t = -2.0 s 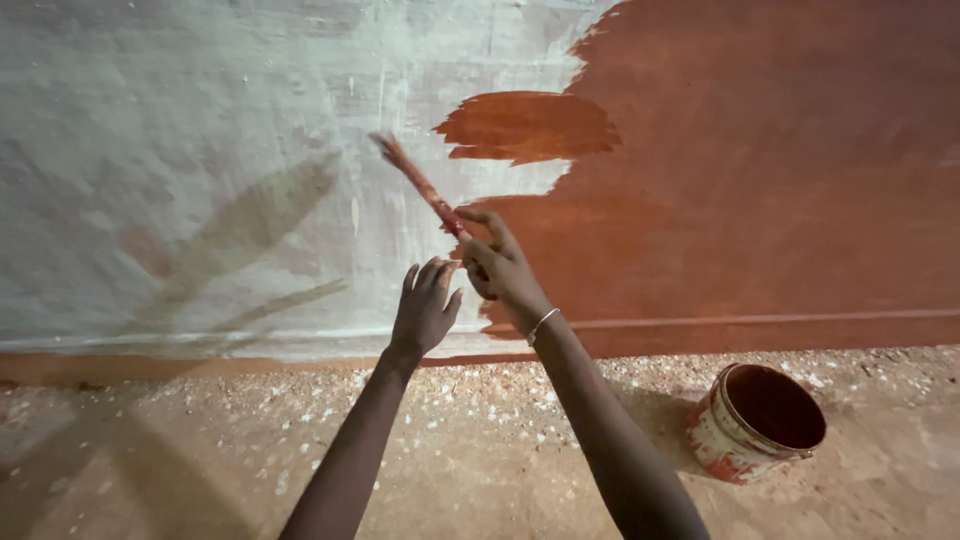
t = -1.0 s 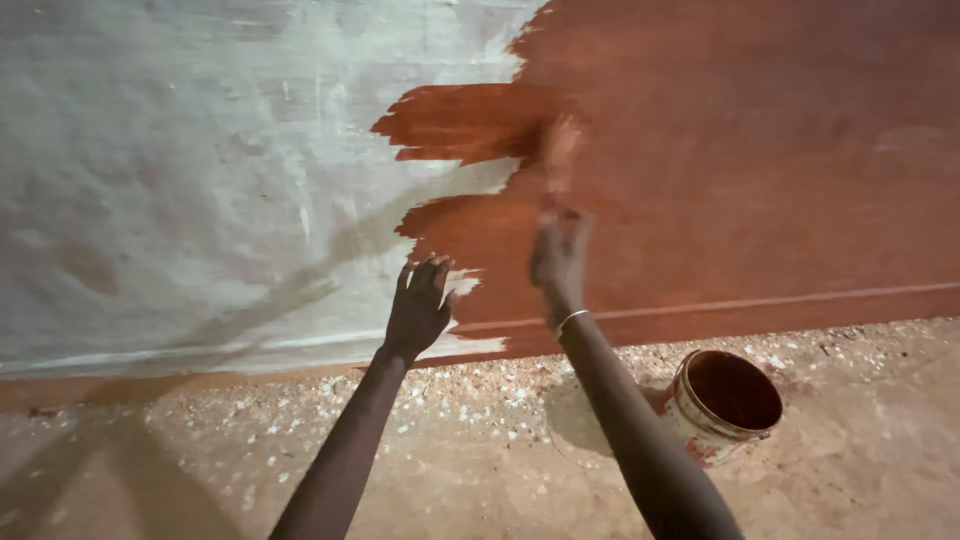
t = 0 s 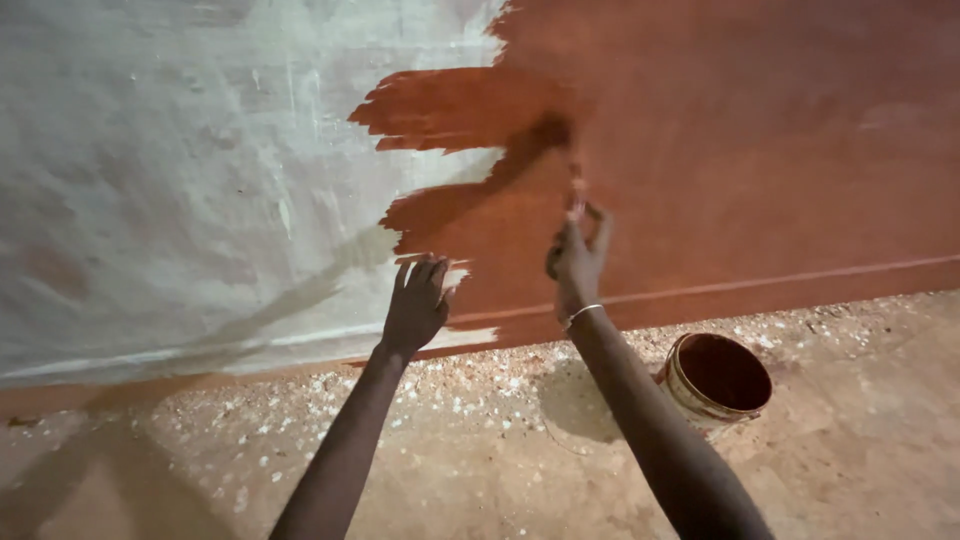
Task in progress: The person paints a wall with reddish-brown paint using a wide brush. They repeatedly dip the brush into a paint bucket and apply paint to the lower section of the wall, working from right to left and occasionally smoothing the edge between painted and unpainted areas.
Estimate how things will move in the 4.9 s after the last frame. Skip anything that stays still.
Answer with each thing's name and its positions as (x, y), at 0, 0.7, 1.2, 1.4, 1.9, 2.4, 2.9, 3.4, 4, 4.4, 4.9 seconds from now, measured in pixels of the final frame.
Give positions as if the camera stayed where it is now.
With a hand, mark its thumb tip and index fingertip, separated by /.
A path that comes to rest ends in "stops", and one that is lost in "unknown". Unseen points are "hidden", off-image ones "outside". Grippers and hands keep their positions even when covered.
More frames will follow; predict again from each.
wide paintbrush: (576, 180) (543, 206) (546, 212) (440, 235) (457, 228) (544, 185) (658, 193) (666, 204) (697, 219) (534, 216) (482, 188)
left hand: (451, 289)/(446, 260) (454, 291)/(450, 266) (460, 290)/(454, 261) (465, 297)/(461, 267) (460, 301)/(458, 270) (468, 305)/(467, 275) (491, 304)/(487, 276) (511, 301)/(508, 274) (530, 288)/(526, 257) (532, 278)/(523, 250) (521, 273)/(512, 246)
right hand: (561, 212)/(568, 203) (528, 244)/(536, 235) (530, 253)/(538, 248) (482, 272)/(478, 258) (499, 262)/(497, 251) (558, 234)/(562, 227) (631, 226)/(640, 221) (637, 236)/(644, 233) (670, 240)/(681, 236) (584, 243)/(576, 224) (532, 221)/(526, 204)

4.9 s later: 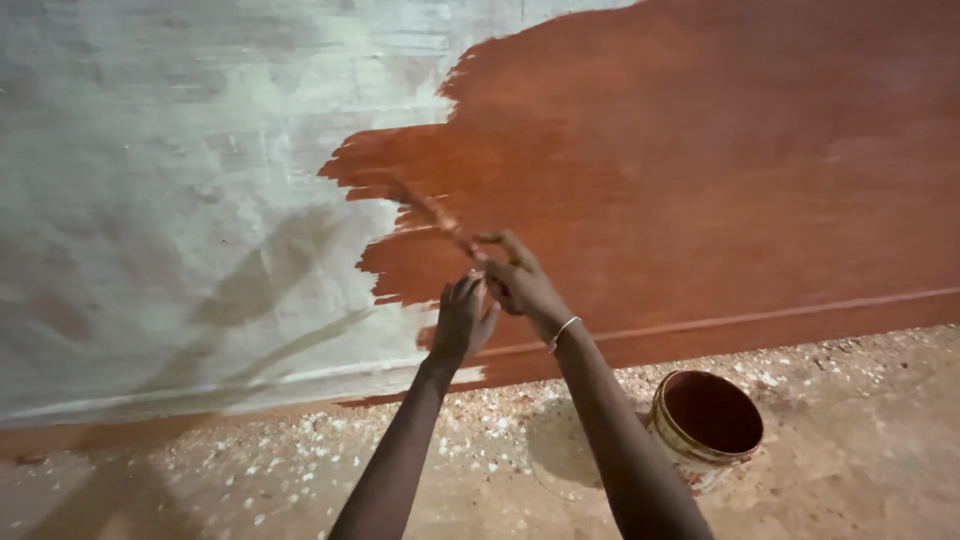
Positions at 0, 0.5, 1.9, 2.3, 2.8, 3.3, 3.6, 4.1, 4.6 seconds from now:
wide paintbrush: (444, 222) (437, 195) (427, 202) (358, 217) (412, 194) (521, 190) (386, 232) (371, 232) (447, 201)
left hand: (497, 302)/(488, 275) (483, 299)/(476, 273) (461, 308)/(454, 279) (463, 310)/(458, 288) (468, 309)/(455, 282) (467, 312)/(459, 289) (469, 315)/(459, 288) (477, 318)/(465, 289) (476, 319)/(472, 295)
right hand: (493, 252)/(490, 236) (458, 248)/(467, 234) (444, 244)/(451, 229) (407, 261)/(411, 240) (423, 249)/(433, 232) (489, 229)/(505, 224) (430, 266)/(435, 250) (409, 275)/(410, 256) (442, 252)/(458, 239)

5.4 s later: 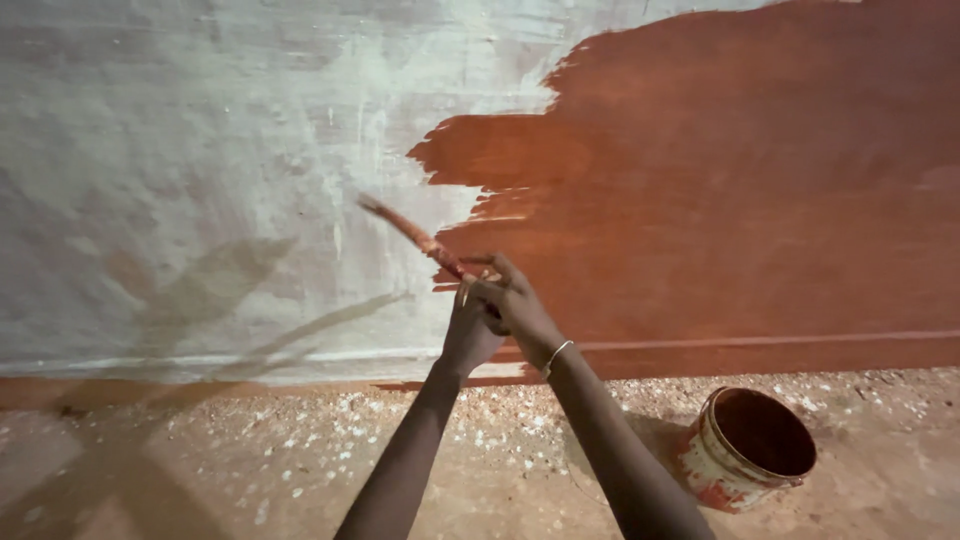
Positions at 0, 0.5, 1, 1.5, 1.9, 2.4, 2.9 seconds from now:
wide paintbrush: (423, 241) (587, 196) (621, 195) (488, 211) (703, 218) (682, 228) (544, 271)
left hand: (507, 316)/(503, 281) (504, 313)/(500, 287) (503, 317)/(500, 293) (517, 319)/(515, 291) (532, 328)/(531, 302) (540, 333)/(539, 307) (546, 335)/(545, 306)
right hand: (481, 272)/(478, 257) (569, 237)/(585, 229) (607, 229)/(617, 221) (538, 251)/(532, 241) (680, 241)/(691, 238) (676, 260)/(679, 256) (594, 304)/(589, 289)

